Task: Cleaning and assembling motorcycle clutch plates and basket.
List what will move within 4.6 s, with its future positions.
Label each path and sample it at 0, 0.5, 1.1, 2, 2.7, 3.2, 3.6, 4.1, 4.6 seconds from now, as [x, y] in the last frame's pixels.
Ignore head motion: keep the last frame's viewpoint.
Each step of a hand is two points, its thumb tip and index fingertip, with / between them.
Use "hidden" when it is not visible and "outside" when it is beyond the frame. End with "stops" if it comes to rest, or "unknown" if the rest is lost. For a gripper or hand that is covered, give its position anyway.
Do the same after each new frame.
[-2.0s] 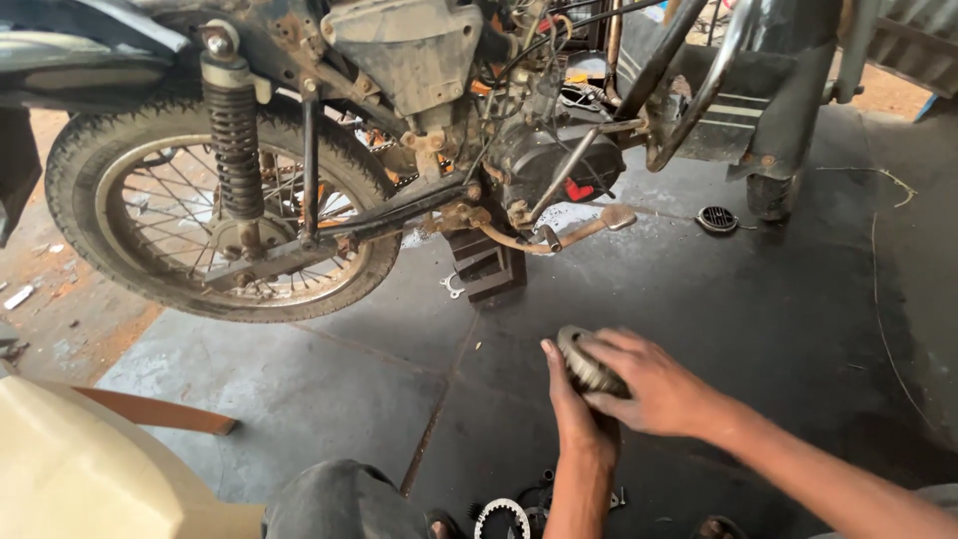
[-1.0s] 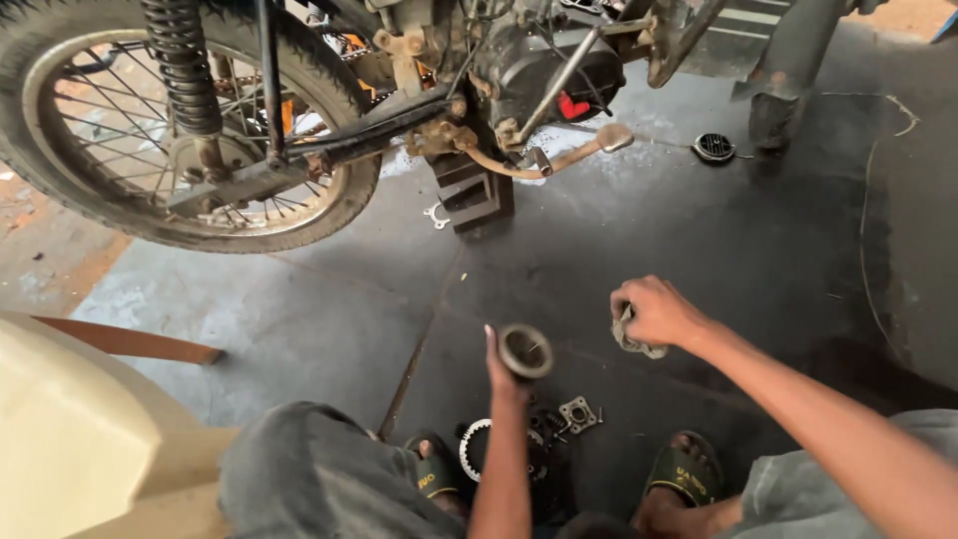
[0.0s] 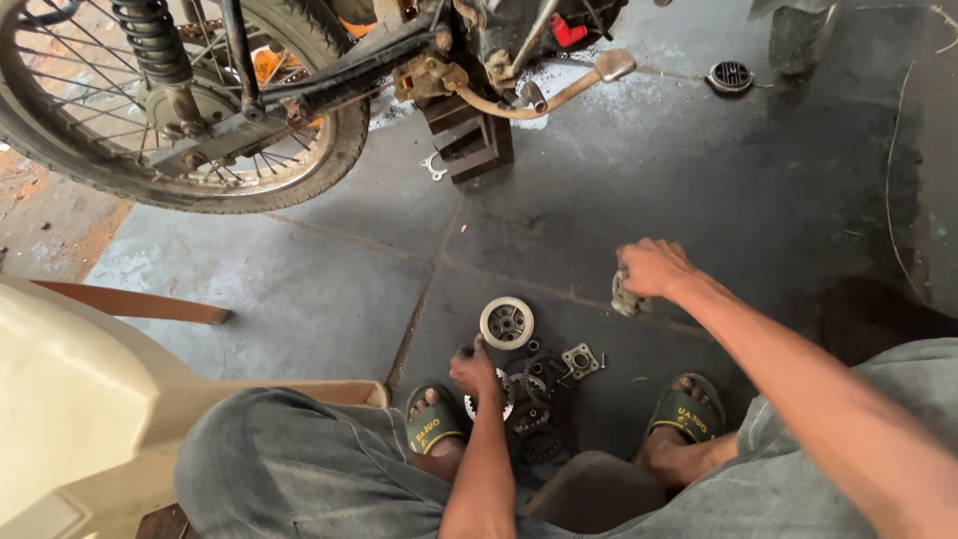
grey cleaning rag: [626, 292] [614, 314] [548, 327] [545, 301] [653, 278] [575, 300] [573, 297] [563, 295] [582, 343]
dark clutch friction ring: hidden [529, 379] [537, 342] [492, 297] [485, 307] [517, 311] [527, 311] [519, 314] [530, 325]
left hand: [480, 340]/[471, 347] [514, 370]/[509, 359] [515, 341]/[516, 328] [521, 293]/[523, 293] [504, 269]/[504, 273] [512, 280]/[517, 279] [524, 272]/[526, 270] [527, 286]/[520, 277] [517, 311]/[516, 312]
right hand: [632, 283]/[619, 267] [626, 295]/[623, 297] [546, 314]/[549, 311] [538, 295]/[532, 277] [660, 252]/[652, 256] [581, 280]/[581, 279] [585, 274]/[573, 278] [571, 278]/[574, 280] [577, 323]/[574, 343]

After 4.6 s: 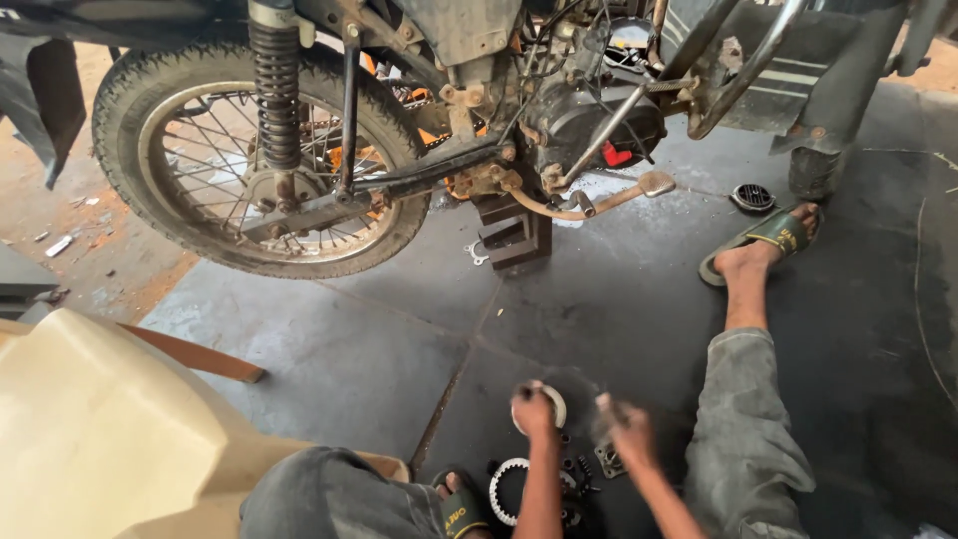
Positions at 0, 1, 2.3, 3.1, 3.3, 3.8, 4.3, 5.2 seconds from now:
grey cleaning rag: [606, 419] [624, 414] [624, 372] [636, 346] [629, 361] [642, 382] [609, 367] [609, 346]
dark clutch friction ring: [566, 398] [549, 388] stops
toothed steel clutch plate: [515, 491] [515, 491] [596, 385] [617, 382] [609, 385] [582, 357] [588, 371] [608, 396]
left hand: [539, 380]/[538, 380] [509, 415]/[492, 401] [587, 348]/[587, 360] [589, 339]/[596, 367] [572, 345]/[584, 367] [530, 339]/[553, 352] [564, 338]/[582, 357] [587, 351]/[590, 365]
right hand: [602, 398]/[598, 418] [615, 399]/[621, 409] [628, 346]/[605, 338] [622, 329]/[620, 338] [623, 336]/[627, 350] [654, 354]/[634, 365] [607, 369]/[620, 350] [617, 350]/[611, 341]

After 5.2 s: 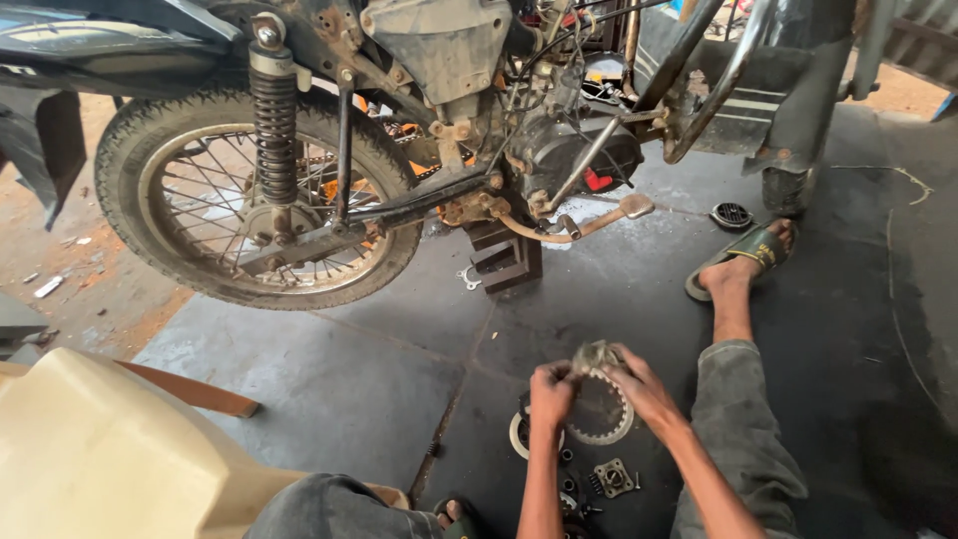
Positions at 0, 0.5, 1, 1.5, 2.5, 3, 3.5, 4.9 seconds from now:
grey cleaning rag: [597, 358] [605, 364] [607, 362] [604, 367] [602, 351] [606, 372] [597, 376] [593, 399]
toothed steel clutch plate: [596, 406] [593, 392] [583, 371] [581, 359] [583, 364] [591, 371] [586, 359] [566, 384]
left hand: [577, 364]/[579, 377] [554, 350]/[564, 367] [544, 350]/[559, 357] [541, 354]/[556, 360] [544, 335]/[555, 346] [549, 352]/[564, 360] [542, 358]/[556, 359] [539, 357]/[547, 364]
right hand: [605, 362]/[598, 353] [608, 371]/[607, 360] [612, 369]/[609, 376] [609, 372]/[611, 358] [608, 327]/[616, 348] [625, 343]/[624, 360] [612, 355]/[614, 364] [585, 384]/[598, 408]

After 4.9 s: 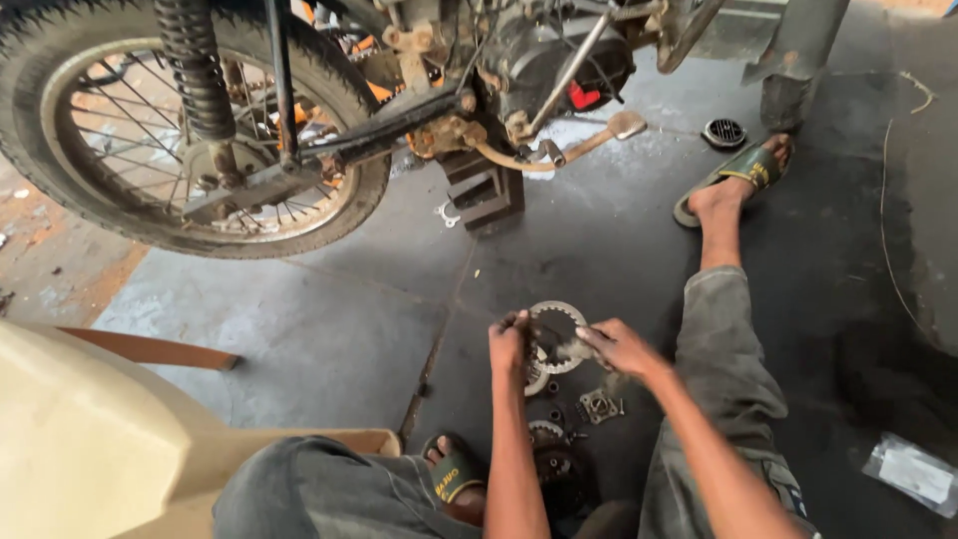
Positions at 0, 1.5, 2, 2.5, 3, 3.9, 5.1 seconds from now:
grey cleaning rag: [584, 350] [606, 382] [605, 376] [601, 372] [610, 327] [595, 314] [586, 308]
toothed steel clutch plate: [555, 337] [523, 343] stops
toothed steel clutch plate: [543, 443] [539, 449] [540, 442] [563, 396] [591, 338] [587, 326] [573, 317]
left hand: [527, 312]/[535, 318] [552, 433]/[552, 414] [547, 404]/[546, 408] [564, 382]/[547, 367] [574, 305]/[574, 313] [555, 286]/[558, 307] [528, 292]/[541, 308]
right hand: [575, 336]/[589, 359] [610, 350]/[606, 369] [608, 347]/[604, 366] [608, 349]/[605, 348] [602, 318]/[615, 296] [620, 296]/[615, 273] [593, 292]/[588, 284]

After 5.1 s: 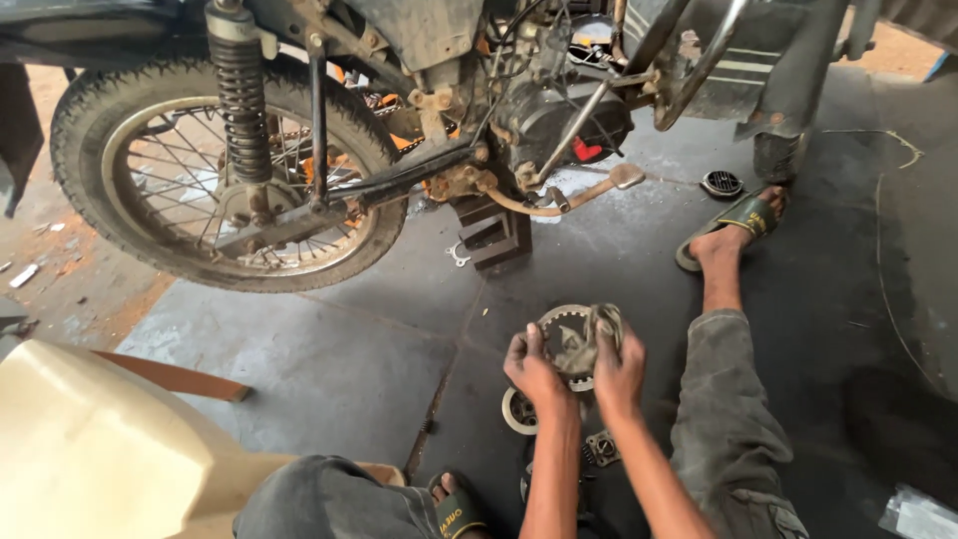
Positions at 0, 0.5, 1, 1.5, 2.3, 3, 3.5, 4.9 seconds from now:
grey cleaning rag: [587, 340] [594, 355] [586, 358] [584, 339] [588, 348] [595, 423] [612, 423] [659, 356]
toothed steel clutch plate: [573, 347] [584, 359] [570, 344] [579, 352] [576, 360] [565, 397] stops
dark clutch friction ring: hidden hidden hidden hidden hidden hidden [550, 448] [543, 362]
left hand: [531, 323]/[543, 338] [560, 319]/[568, 328] [535, 319]/[543, 322] [538, 325]/[548, 326] [547, 322]/[550, 336] [512, 392]/[504, 387] [551, 428]/[538, 413] [506, 337]/[519, 343]
right hand: [593, 324]/[588, 316] [582, 332]/[585, 331] [601, 336]/[595, 341] [583, 318]/[577, 311] [584, 333]/[583, 336] [602, 409]/[611, 410] [609, 400]/[616, 404] [699, 346]/[697, 339]

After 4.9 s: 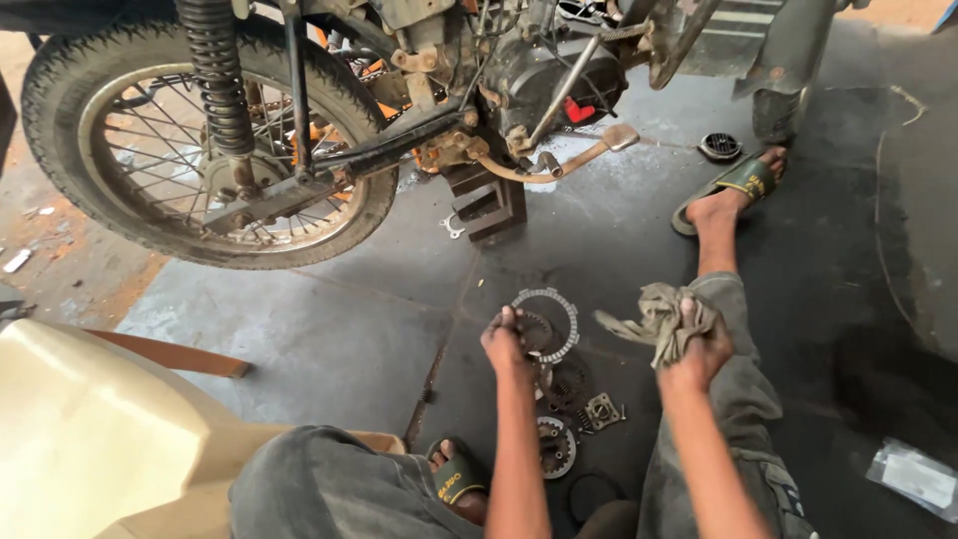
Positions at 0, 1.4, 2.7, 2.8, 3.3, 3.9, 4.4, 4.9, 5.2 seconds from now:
grey cleaning rag: [659, 320] [615, 362] [611, 371] [610, 367] [611, 368] [612, 368] [594, 349] [648, 334] [590, 308]
dark clutch friction ring: [543, 326] [536, 339] [548, 298] stops
dark clutch friction ring: hidden hidden [536, 402] [536, 402] [536, 402] [526, 407] [567, 353] [571, 343] [560, 313]
left hand: [507, 305]/[519, 312] [505, 346]/[503, 335] [518, 383]/[504, 384] [530, 408]/[516, 406] [534, 416]/[512, 389] [515, 395]/[506, 394] [578, 347]/[579, 342] [543, 318]/[545, 315] [546, 311]/[549, 308]
right hand: [698, 309]/[696, 303] [607, 342]/[610, 338] [603, 355]/[604, 353] [602, 351]/[602, 350] [603, 352]/[604, 355] [600, 350]/[603, 357] [586, 348]/[583, 335] [665, 310]/[666, 305] [576, 310]/[579, 290]

